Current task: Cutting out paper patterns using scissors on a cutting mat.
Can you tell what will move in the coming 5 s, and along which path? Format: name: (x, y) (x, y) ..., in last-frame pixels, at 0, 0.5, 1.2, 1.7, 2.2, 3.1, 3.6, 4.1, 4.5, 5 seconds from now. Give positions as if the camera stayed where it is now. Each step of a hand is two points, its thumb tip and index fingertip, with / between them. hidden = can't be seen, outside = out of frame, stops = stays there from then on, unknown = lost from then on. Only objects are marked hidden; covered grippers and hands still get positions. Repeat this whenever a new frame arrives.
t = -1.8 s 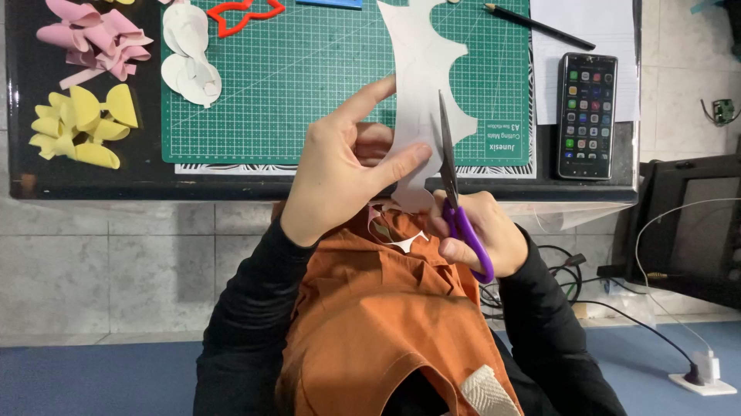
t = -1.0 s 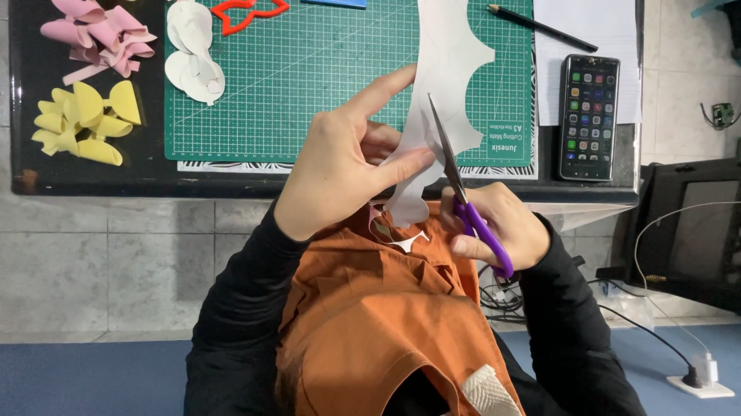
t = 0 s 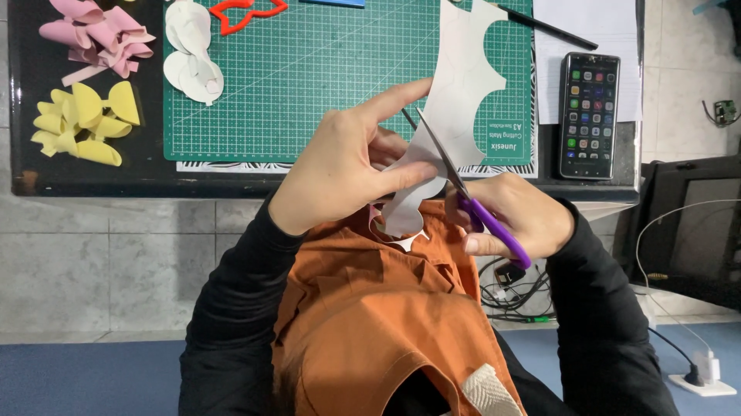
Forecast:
purple-handled scissors: (463, 192) (465, 191) (450, 199) (447, 202) (447, 201) (455, 190) (454, 190) (456, 190) (455, 180) (463, 107)
white bow-shaped paper pattern: (417, 185) (418, 187) (433, 182) (432, 183) (434, 182) (389, 172) (388, 172) (391, 172) (392, 161) (408, 145)
white scalloped paper strip: (462, 81) (463, 83) (437, 67) (434, 68) (447, 66) (475, 119) (463, 125) (465, 127) (461, 117) (446, 74)
left hand: (430, 179)/(431, 83) (429, 180)/(432, 83) (425, 161)/(410, 73) (423, 164)/(406, 72) (430, 158)/(413, 79) (413, 149)/(412, 156) (413, 148)/(411, 156) (418, 148)/(415, 156) (420, 140)/(417, 146) (431, 177)/(424, 111)
right hand: (463, 252)/(472, 227) (466, 254)/(486, 229) (435, 245)/(436, 240) (423, 241)/(422, 234) (418, 236)/(421, 229) (444, 243)/(464, 227) (445, 241)/(460, 227) (446, 239)/(463, 227) (441, 224)/(467, 221) (426, 144)/(435, 139)

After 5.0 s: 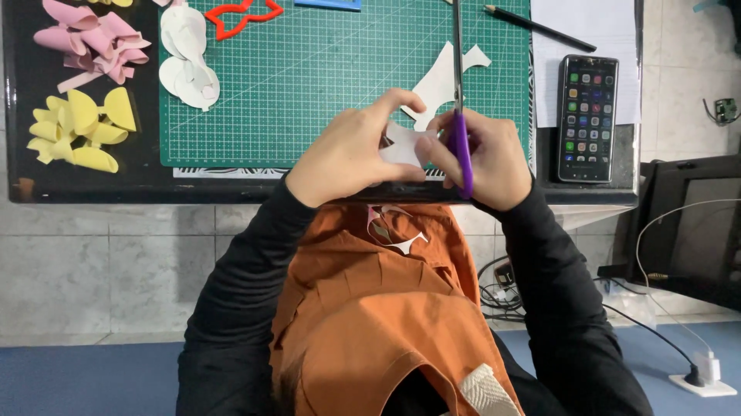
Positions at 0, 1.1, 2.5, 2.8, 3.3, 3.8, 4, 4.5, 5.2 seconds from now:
purple-handled scissors: (459, 106) (444, 191) (439, 198) (439, 198) (438, 197) (440, 194) (438, 192) (436, 191) (442, 187)
white bow-shaped paper pattern: (404, 146) (408, 68) (426, 102) (427, 102) (429, 103) (425, 104) (420, 109) stops
left hand: (427, 177)/(419, 111) (404, 114)/(404, 118) (422, 158)/(424, 156) (422, 158)/(422, 158) stops
right hand: (422, 144)/(431, 139) (426, 239)/(418, 220) (413, 253)/(424, 234) (411, 252)/(424, 236) (408, 252)/(414, 228) (411, 249)/(415, 227) (412, 243)/(407, 229) (409, 238)/(407, 229) (419, 239)/(415, 228)

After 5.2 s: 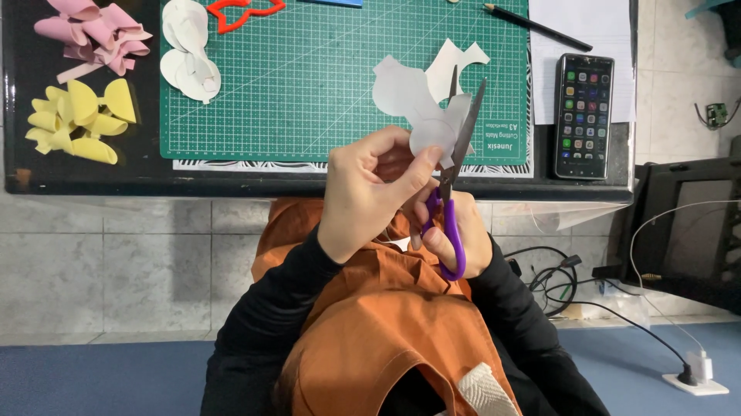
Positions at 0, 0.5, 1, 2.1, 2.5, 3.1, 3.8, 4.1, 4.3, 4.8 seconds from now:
white bow-shaped paper pattern: (424, 110) (426, 108) (432, 107) (444, 110) (443, 111) (445, 118) (447, 129) (447, 132) (446, 134) (447, 144)
left hand: (434, 153)/(433, 157) (432, 149)/(430, 152) (434, 144)/(435, 153) (438, 157)/(415, 70) (435, 159)/(416, 65) (438, 160)/(430, 61) (439, 160)/(440, 70) (438, 158)/(446, 66) (437, 159)/(446, 68) (441, 169)/(452, 73)
right hand: (424, 236)/(419, 226) (424, 243)/(427, 235) (427, 238)/(425, 226) (429, 233)/(437, 227) (432, 241)/(442, 234) (432, 240)/(444, 227) (434, 248)/(444, 230) (437, 244)/(447, 229) (439, 245)/(452, 231) (446, 249)/(453, 230)

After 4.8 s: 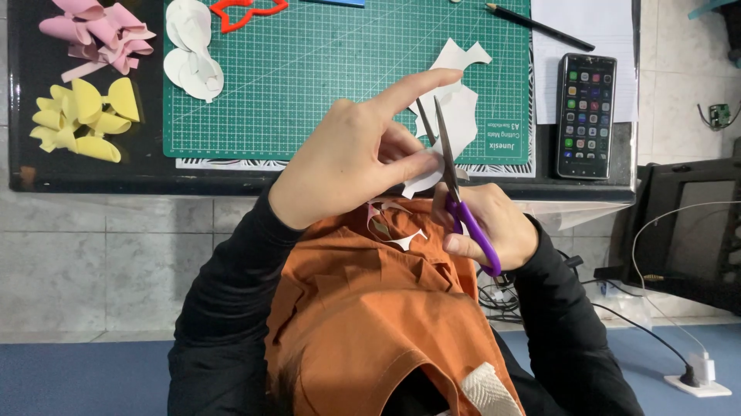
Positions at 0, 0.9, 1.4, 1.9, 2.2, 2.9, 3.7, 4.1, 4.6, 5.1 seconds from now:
purple-handled scissors: (454, 191) (450, 190) (443, 190) (443, 191) (520, 181) (652, 112) (638, 106) (517, 216) (460, 212) (450, 197)
white bow-shaped paper pattern: (446, 142) (445, 143) (445, 145) (452, 141) (383, 95) (396, 291) (365, 240) (438, 151) (439, 138) (444, 147)
left hand: (440, 167)/(451, 70) (434, 151)/(425, 90) (431, 146)/(428, 144) (440, 146)/(439, 139) (367, 100)/(372, 103) (379, 294)/(379, 291) (358, 247)/(359, 242) (434, 157)/(432, 152) (435, 142)/(431, 140) (444, 155)/(436, 150)
right hand: (445, 248)/(452, 229) (431, 238)/(445, 226) (420, 236)/(430, 224) (417, 244)/(424, 225) (487, 213)/(504, 207) (619, 131)/(635, 141) (612, 128)/(625, 132) (487, 263)/(486, 233) (447, 261)/(449, 252) (424, 229)/(431, 224)

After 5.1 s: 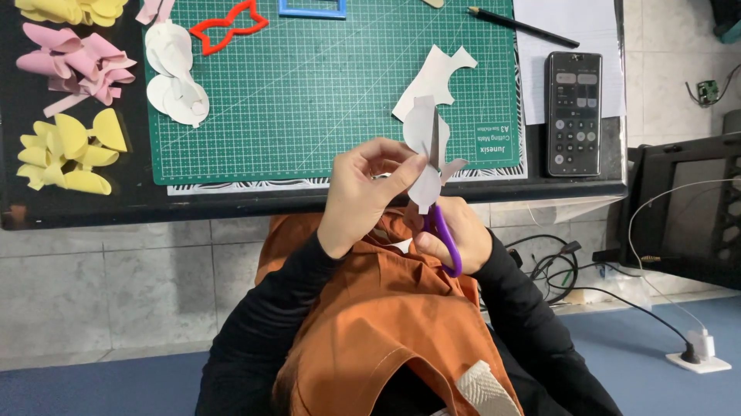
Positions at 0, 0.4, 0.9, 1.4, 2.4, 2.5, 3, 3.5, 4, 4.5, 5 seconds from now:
white bow-shaped paper pattern: (425, 156) (423, 159) (425, 164) (427, 165) (427, 166) (430, 167) (439, 165) (440, 170) (439, 169) (437, 172) (432, 173)
right hand: (411, 238)/(419, 231) (405, 243)/(416, 236) (403, 242)/(418, 232) (404, 239)/(417, 235) (404, 239)/(416, 232) (407, 239)/(413, 226) (403, 234)/(403, 223) (408, 238)/(407, 224) (402, 233)/(406, 229) stops

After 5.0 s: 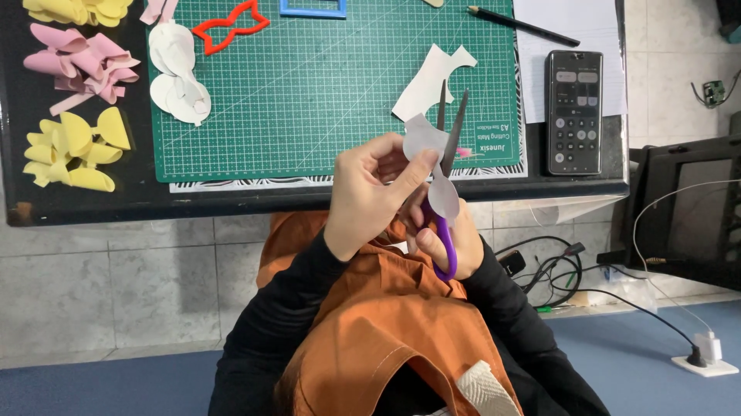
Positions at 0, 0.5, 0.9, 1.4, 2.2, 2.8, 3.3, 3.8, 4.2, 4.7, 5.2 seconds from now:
purple-handled scissors: (440, 190) (444, 191) (444, 195) (441, 199) (441, 199) (440, 200) (442, 202) (445, 203) (448, 204) (445, 205) (433, 212)
white bow-shaped paper pattern: (435, 169) (430, 173) (426, 178) (419, 181) (413, 182) (412, 178) (409, 178) (409, 184) (410, 186) (417, 187) (426, 208)
left hand: (432, 158)/(430, 160) (433, 159)/(429, 166) (431, 165)/(430, 173) (426, 166)/(423, 177) (424, 170)/(424, 184) (427, 166)/(429, 175) (420, 167)/(425, 174) (422, 173)/(426, 186) (418, 175)/(421, 187) (419, 163)/(425, 172) (420, 173)/(425, 189)
right hand: (416, 235)/(414, 226) (415, 243)/(424, 238) (423, 252)/(424, 237) (420, 250)/(428, 242) (417, 247)/(427, 238) (418, 253)/(425, 235) (425, 257)/(436, 242) (435, 259)/(442, 240) (440, 260)/(452, 242) (429, 261)/(441, 244) (411, 260)/(422, 260)

